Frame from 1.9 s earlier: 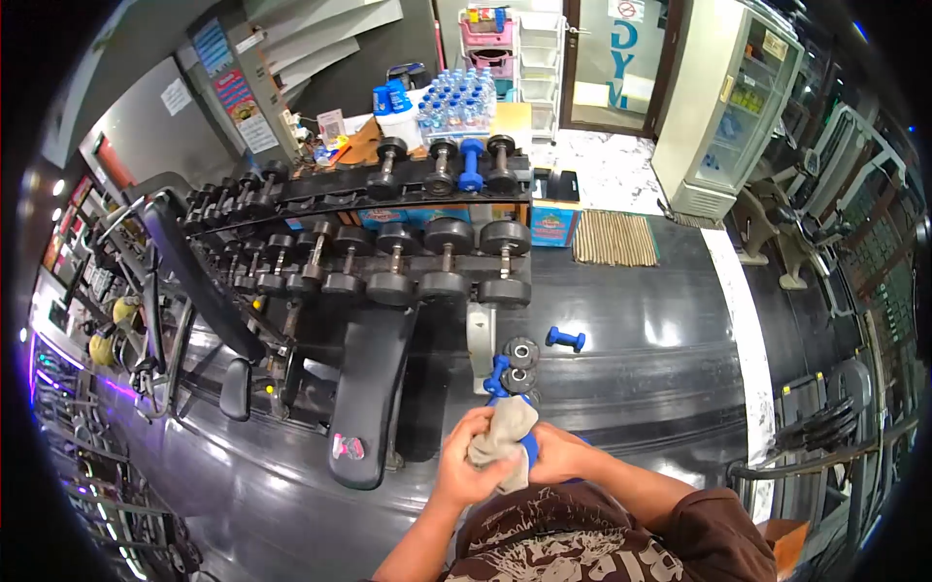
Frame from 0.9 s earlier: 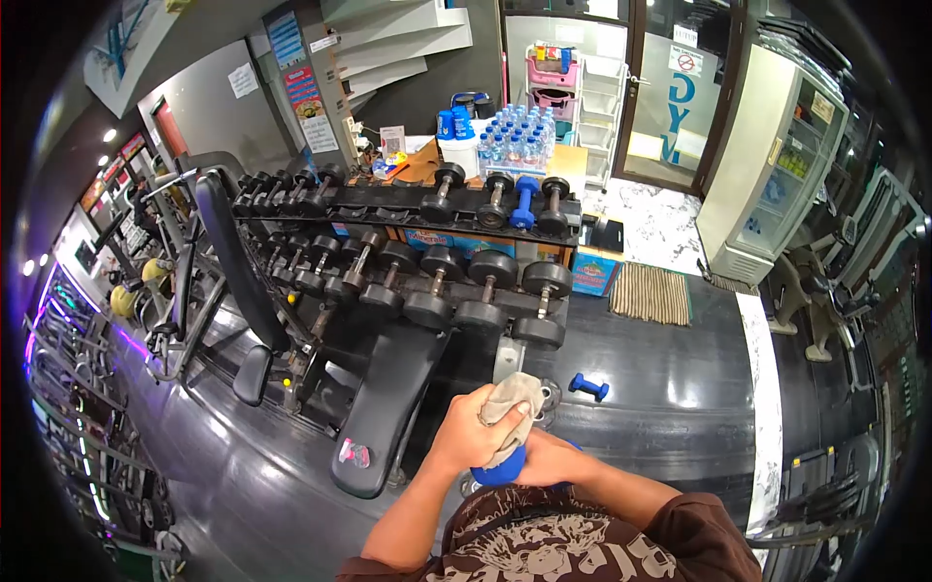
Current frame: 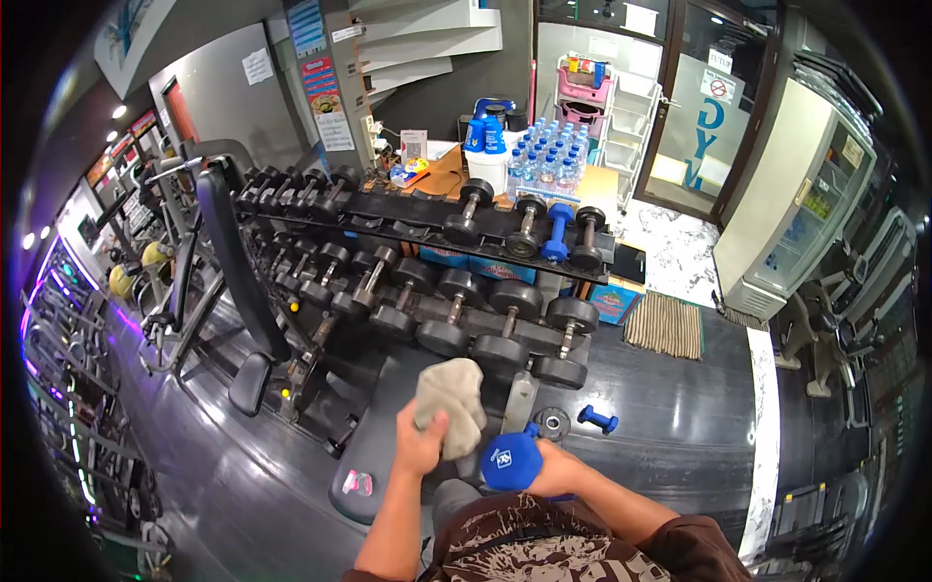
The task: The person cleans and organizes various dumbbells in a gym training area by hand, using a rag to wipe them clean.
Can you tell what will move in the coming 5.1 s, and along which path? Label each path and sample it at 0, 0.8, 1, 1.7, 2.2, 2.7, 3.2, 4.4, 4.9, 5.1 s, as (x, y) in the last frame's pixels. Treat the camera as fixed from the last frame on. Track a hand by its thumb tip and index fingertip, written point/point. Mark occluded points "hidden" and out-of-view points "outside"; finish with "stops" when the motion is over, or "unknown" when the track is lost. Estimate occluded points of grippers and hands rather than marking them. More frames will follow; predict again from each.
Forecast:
beige cleaning rag: (450, 403) (357, 307) (368, 302) (370, 327) (410, 299) (426, 249) (501, 192) (492, 244) (455, 228) (445, 245)
blue hex dumbbell: (536, 466) (430, 359) (397, 302) (417, 297) (442, 294) (505, 244) (538, 275) (532, 266) (511, 211) (503, 206)
left hand: (453, 417)/(455, 405) (352, 305)/(377, 288) (367, 332)/(397, 299) (350, 307)/(381, 309) (409, 290)/(423, 302) (419, 241)/(429, 247) (500, 208)/(503, 199) (492, 256)/(492, 253) (442, 229)/(450, 228) (433, 246)/(439, 247)
right hand: (506, 478)/(504, 467) (384, 351)/(395, 355) (380, 283)/(388, 294) (396, 277)/(403, 287) (409, 278)/(416, 291) (486, 229)/(487, 233) (519, 263)/(520, 262) (516, 257)/(515, 251) (501, 193)/(505, 196) (495, 191)/(498, 193)

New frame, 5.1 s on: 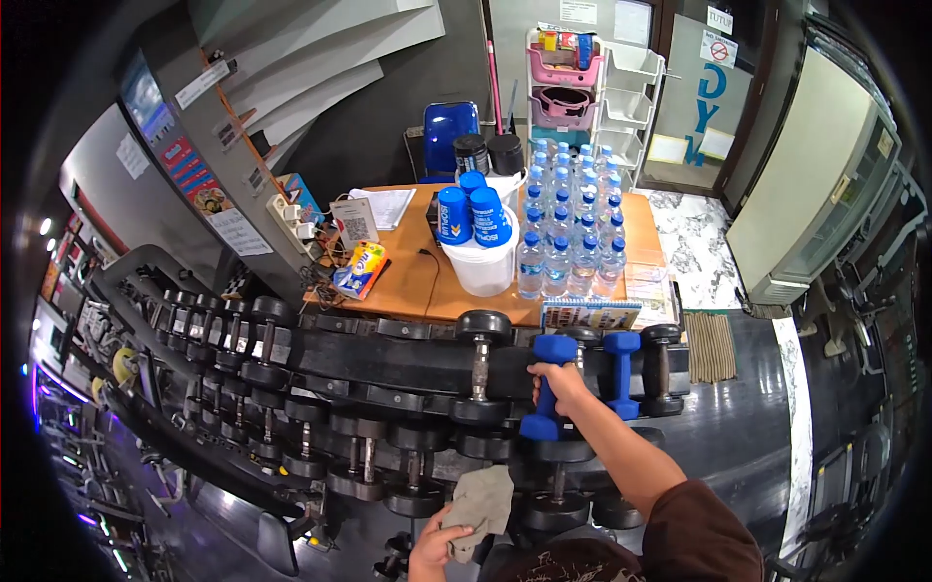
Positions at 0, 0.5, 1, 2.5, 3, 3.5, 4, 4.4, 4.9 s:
beige cleaning rag: (481, 505) (461, 518) (470, 525) outside outside outside outside (711, 567) (692, 514)
blue hex dumbbell: (548, 388) (529, 370) stops
left hand: (468, 528)/(469, 500) (448, 543)/(454, 534) (449, 544)/(451, 517) outside outside outside outside (708, 562)/(706, 556) (687, 508)/(685, 509)
right hand: (530, 369)/(537, 373) (510, 358)/(515, 365) (538, 410)/(545, 404) outside outside outside outside (737, 553)/(734, 547) (694, 491)/(694, 489)

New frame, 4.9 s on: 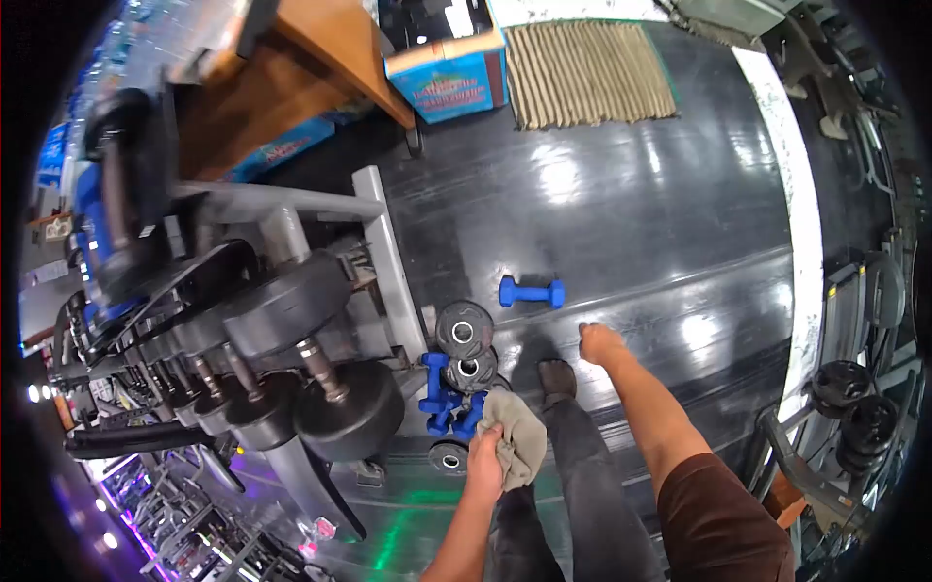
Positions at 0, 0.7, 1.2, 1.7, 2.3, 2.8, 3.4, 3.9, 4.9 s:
beige cleaning rag: (514, 436) (510, 450) (481, 549) outside hidden hidden hidden outside hidden
blue hex dumbbell: (532, 292) (539, 306) (623, 439) outside outside hidden outside hidden hidden
left hand: (495, 426)/(506, 416) (492, 442)/(504, 451) (464, 548)/(469, 535) outside unknown
right hand: (584, 341)/(586, 334) (528, 312)/(528, 300) (601, 448)/(612, 434) outside outside unknown

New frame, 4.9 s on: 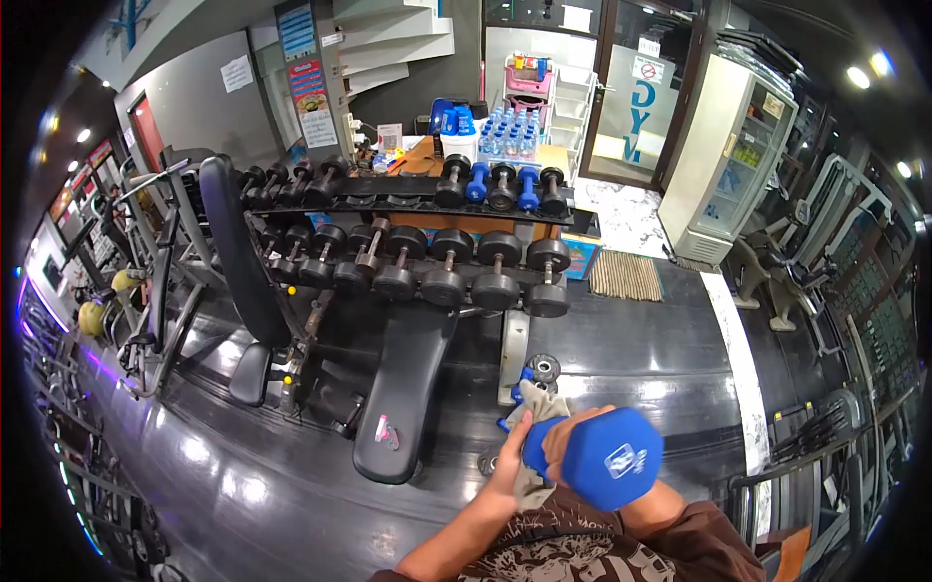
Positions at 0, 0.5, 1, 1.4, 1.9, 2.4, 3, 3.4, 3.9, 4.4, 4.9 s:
beige cleaning rag: (536, 422) (482, 442) (535, 397) (503, 315) (519, 293) (485, 266) (396, 247) (449, 233) (426, 258) (417, 239) (381, 215)
blue hex dumbbell: (580, 453) (591, 409) (582, 354) (592, 284) (567, 248) (513, 263) (488, 229) (477, 200) (472, 202) (471, 187) (438, 181)
left hand: (527, 413)/(568, 413) (448, 424)/(485, 410) (531, 362)/(557, 365) (486, 302)/(507, 306) (514, 281)/(520, 290) (481, 260)/(497, 267) (381, 237)/(402, 245) (445, 225)/(454, 233) (420, 243)/(435, 256) (395, 229)/(408, 235) (358, 210)/(371, 209)
right hand: (542, 474)/(557, 471) (562, 411)/(575, 412) (570, 349)/(578, 359) (580, 273)/(586, 283) (560, 237)/(561, 242) (494, 257)/(498, 261) (482, 214)/(485, 224) (469, 186)/(471, 195) (467, 187)/(468, 199) (470, 172)/(469, 179) (429, 171)/(433, 173)

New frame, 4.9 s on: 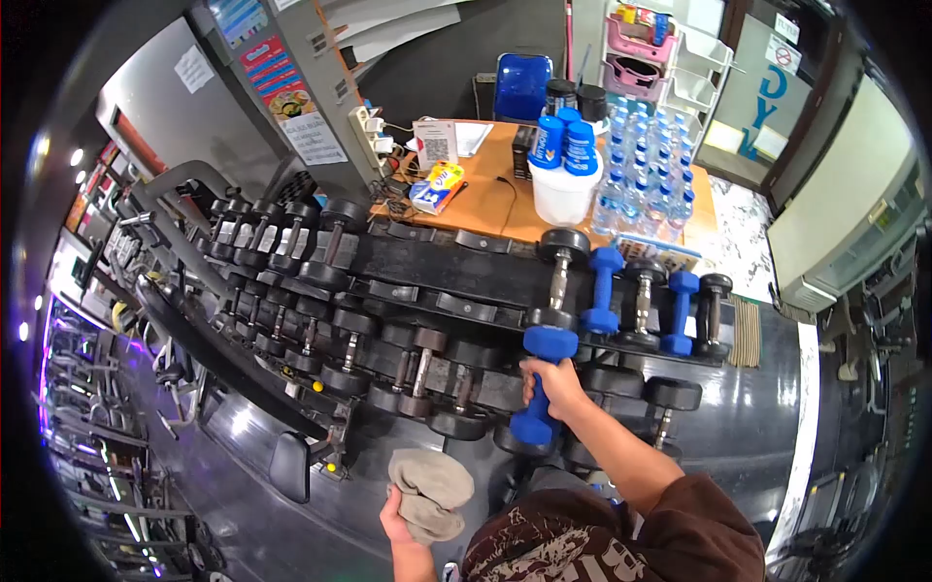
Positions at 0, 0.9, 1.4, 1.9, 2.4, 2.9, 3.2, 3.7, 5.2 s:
beige cleaning rag: (431, 492) (407, 482) (418, 490) (422, 504) (428, 529) outside outside outside (576, 556)
blue hex dumbbell: (542, 387) (513, 281) stops
blue hex dumbbell: outside outside outside outside outside outside outside outside (598, 516)
left hand: (386, 485)/(409, 465) (373, 482)/(390, 468) (386, 490)/(402, 478) (384, 502)/(403, 486) (389, 525)/(410, 505) outside outside outside (566, 559)/(567, 555)
right hand: (523, 365)/(533, 372) (497, 265)/(503, 270) (503, 264)/(520, 273) (501, 266)/(520, 275) (550, 334)/(557, 334) outside outside outside (597, 513)/(602, 516)

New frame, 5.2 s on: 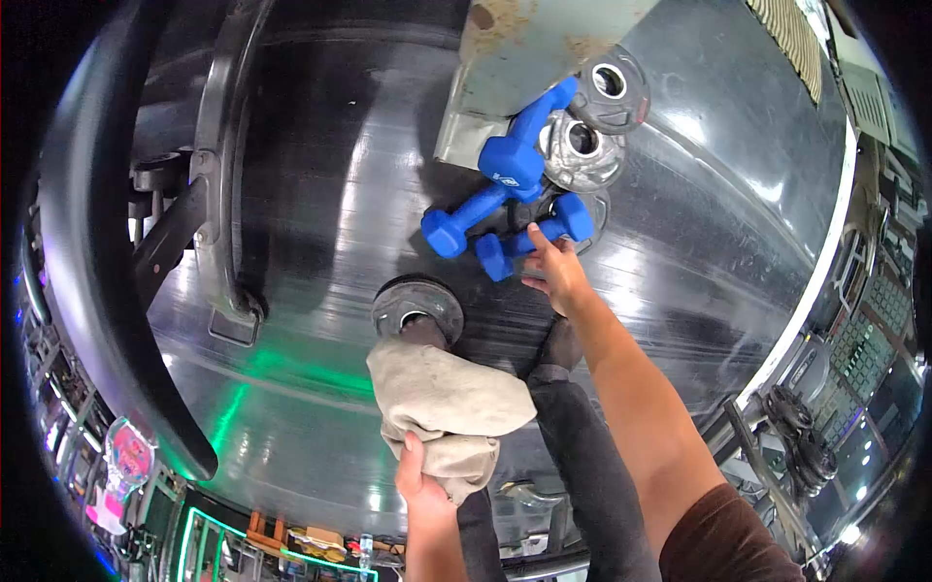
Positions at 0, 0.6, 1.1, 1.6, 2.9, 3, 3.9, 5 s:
beige cleaning rag: (444, 410) (461, 398) outside hidden hidden hidden hidden hidden
blue hex dumbbell: (533, 237) (549, 274) outside hidden hidden hidden hidden hidden
left hand: (398, 436)/(416, 396) (449, 438)/(431, 386) outside unknown
right hand: (532, 227)/(543, 240) (544, 267)/(555, 264) outside unknown

